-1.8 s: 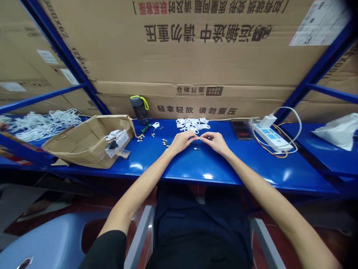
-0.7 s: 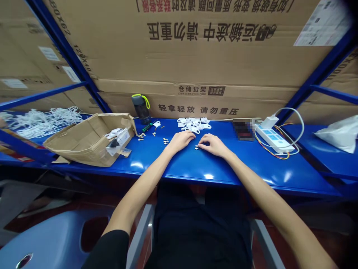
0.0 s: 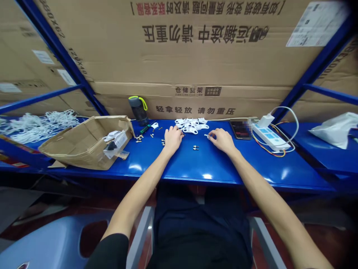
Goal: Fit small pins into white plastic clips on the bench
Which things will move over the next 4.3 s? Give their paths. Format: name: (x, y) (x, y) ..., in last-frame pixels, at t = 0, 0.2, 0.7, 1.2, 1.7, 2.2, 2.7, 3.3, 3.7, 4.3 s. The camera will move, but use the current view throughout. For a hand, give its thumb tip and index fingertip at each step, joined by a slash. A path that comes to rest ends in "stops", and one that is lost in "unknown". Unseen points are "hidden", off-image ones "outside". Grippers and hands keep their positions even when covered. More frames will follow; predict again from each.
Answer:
left hand: (183, 134)/(182, 136) (183, 134)/(181, 135) (185, 134)/(184, 135) (184, 135)/(185, 137) (190, 138)/(191, 139) (195, 137)/(195, 139) (198, 137)/(198, 139) (199, 136)/(198, 137) (195, 134)/(196, 136) (195, 134)/(196, 136)
right hand: (211, 137)/(209, 136) (210, 137)/(208, 137) (209, 137)/(208, 139) (209, 137)/(207, 139) (209, 137)/(207, 139) (201, 140)/(198, 137) (201, 138)/(198, 138) (202, 136)/(200, 138) (207, 140)/(205, 137) (205, 138)/(204, 139)

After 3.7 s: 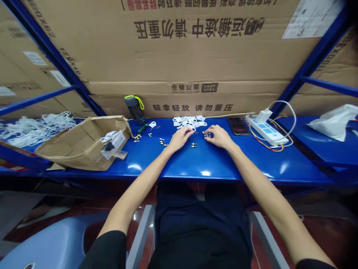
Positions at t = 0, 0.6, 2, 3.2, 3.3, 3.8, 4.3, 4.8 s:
right hand: (205, 138)/(203, 134) (202, 136)/(202, 137) (199, 134)/(199, 132) (197, 136)/(197, 134) (197, 136)/(197, 134) (198, 134)/(198, 131) (198, 135)/(198, 133) (196, 137)/(195, 135)

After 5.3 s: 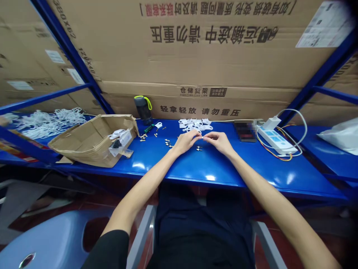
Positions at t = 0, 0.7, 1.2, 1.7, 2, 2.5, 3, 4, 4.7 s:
small brass pin with white plastic collar: (202, 137) (200, 144) stops
left hand: (201, 137)/(202, 138) (199, 142)/(198, 144) (190, 136)/(192, 136) (191, 136)/(190, 137) (192, 135)/(190, 137) (192, 136)/(192, 137) (198, 137)/(198, 138) (200, 136)/(201, 136) (201, 135)/(201, 136)
right hand: (203, 138)/(203, 139) (202, 143)/(201, 144) (201, 144)/(200, 145) (219, 135)/(216, 136) (217, 136)/(214, 138) (213, 138)/(213, 139) (210, 137)/(209, 138) (205, 136)/(205, 136) (204, 137)/(205, 136)

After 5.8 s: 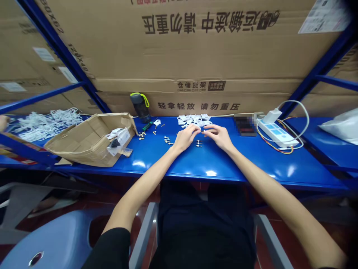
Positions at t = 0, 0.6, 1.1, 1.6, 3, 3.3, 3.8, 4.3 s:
small brass pin with white plastic collar: (202, 132) (202, 131) (201, 131) (201, 132) (199, 139) (199, 138) hidden hidden
left hand: (200, 131)/(200, 132) (200, 131)/(201, 131) (200, 131)/(200, 131) (201, 133)/(201, 133) (197, 138)/(197, 139) stops
right hand: (203, 133)/(203, 130) (203, 132)/(202, 131) (203, 132)/(203, 130) (203, 132)/(202, 134) (202, 139)/(201, 140) (203, 137)/(201, 139) stops

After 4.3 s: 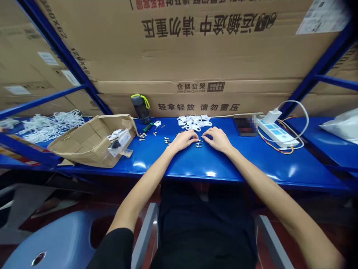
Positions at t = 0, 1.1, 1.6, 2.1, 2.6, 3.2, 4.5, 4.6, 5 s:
small brass pin with white plastic collar: (199, 140) (200, 136) (201, 133) (201, 132) (200, 132) (202, 132) (201, 133) (202, 134) (198, 139)
left hand: (199, 139)/(198, 140) (200, 136)/(200, 137) (198, 133)/(198, 133) (199, 133)/(199, 133) (200, 132)/(199, 133) (201, 131)/(201, 132) (201, 134)/(200, 135) (201, 134)/(200, 135) (197, 139)/(197, 139)
right hand: (204, 137)/(202, 137) (202, 137)/(200, 137) (205, 132)/(206, 132) (204, 133)/(203, 132) (204, 133)/(203, 132) (206, 133)/(205, 129) (202, 134)/(202, 133) stops

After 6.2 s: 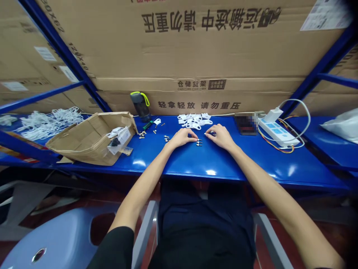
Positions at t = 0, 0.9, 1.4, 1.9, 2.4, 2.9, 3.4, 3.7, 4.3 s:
left hand: (198, 140)/(198, 139) (202, 133)/(201, 135) (202, 132)/(201, 135) (200, 133)/(200, 134) (199, 133)/(201, 133) (200, 134)/(201, 134) (199, 130)/(199, 130) (200, 130)/(199, 131) (202, 132)/(200, 132)

